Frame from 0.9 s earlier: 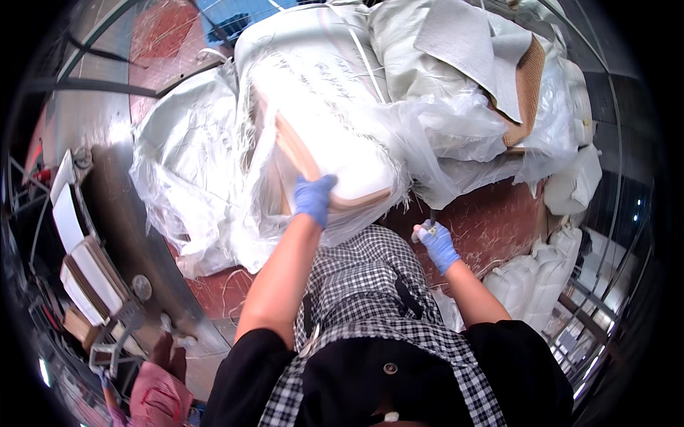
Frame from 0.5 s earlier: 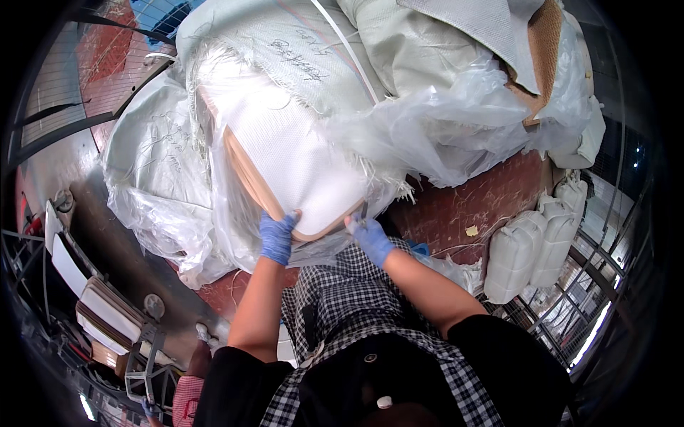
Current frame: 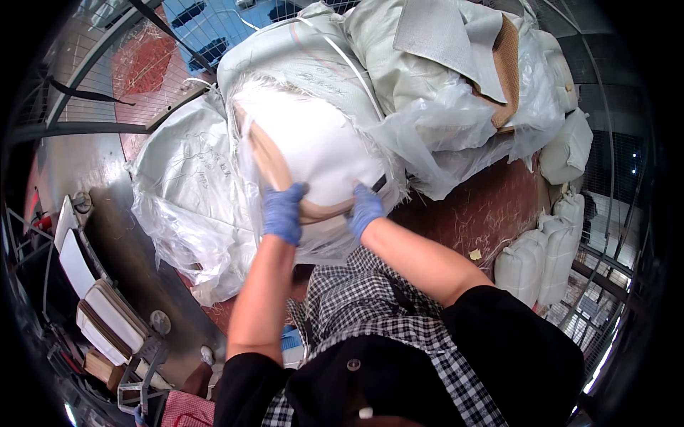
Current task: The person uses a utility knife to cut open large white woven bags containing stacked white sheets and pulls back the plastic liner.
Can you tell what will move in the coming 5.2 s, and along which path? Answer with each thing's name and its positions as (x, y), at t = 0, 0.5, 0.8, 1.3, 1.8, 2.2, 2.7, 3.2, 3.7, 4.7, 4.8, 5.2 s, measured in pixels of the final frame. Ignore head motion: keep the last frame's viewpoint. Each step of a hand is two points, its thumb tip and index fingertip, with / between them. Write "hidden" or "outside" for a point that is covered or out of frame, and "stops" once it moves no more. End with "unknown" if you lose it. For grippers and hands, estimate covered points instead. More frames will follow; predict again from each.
stack of white sheets with tan edges: (308, 152) (307, 165) (302, 170) (306, 168) (308, 150) (269, 185) (300, 167) (273, 152) (268, 171) (193, 262) (194, 265) (230, 213)
utility knife: (374, 188) (365, 213) (376, 219) (397, 207) (408, 186) (357, 224) (369, 229) (202, 245) (195, 283) (194, 303) (195, 317) (194, 340)
left hand: (303, 189)/(287, 175) (283, 196)/(268, 182) (282, 199)/(267, 186) (303, 207)/(278, 204) (289, 181)/(279, 174) (234, 219)/(227, 203) (296, 220)/(275, 216) (294, 205)/(276, 206) (284, 218)/(278, 213) (175, 355)/(179, 346) (176, 361)/(180, 353) (196, 327)/(206, 311)
right hand: (355, 182)/(350, 187) (353, 200)/(348, 216) (372, 194)/(367, 207) (377, 188)/(396, 191) (381, 171)/(393, 180) (336, 208)/(351, 212) (346, 231)/(357, 224) (195, 274)/(190, 268) (195, 315)/(189, 307) (185, 323)/(187, 328) (184, 332)/(186, 339) (191, 340)/(186, 337)

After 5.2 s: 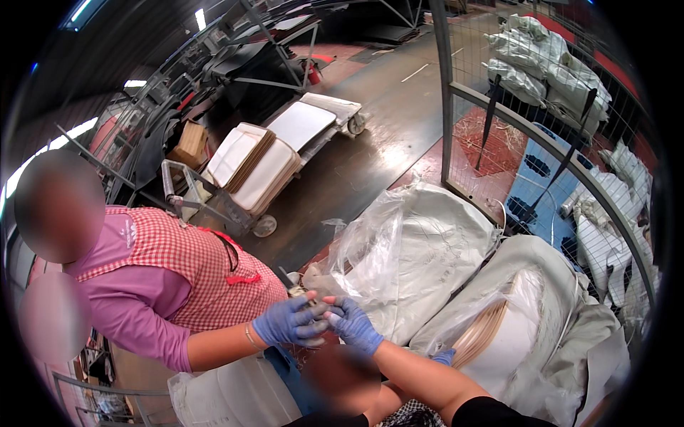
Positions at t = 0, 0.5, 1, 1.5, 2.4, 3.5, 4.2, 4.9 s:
stack of white sheets with tan edges: (500, 336) (496, 346) (502, 342) (488, 348) (493, 346) (494, 359) (494, 363) (498, 367)
utility knife: (294, 289) (272, 292) hidden hidden hidden hidden hidden hidden
left hand: (361, 319)/(371, 323) (463, 372)/(445, 351) (460, 373)/(449, 359) (484, 358)/(483, 346) (503, 352)/(494, 347) (488, 354)/(473, 341) (475, 363)/(469, 348) (484, 369)/(479, 361)
right hand: (338, 312)/(334, 303) (468, 390)/(460, 393) (474, 382)/(463, 372) (491, 416)/(482, 417) (492, 408)/(483, 401) (503, 413)/(492, 409) (506, 418)/(500, 414) (516, 412)/(509, 410)

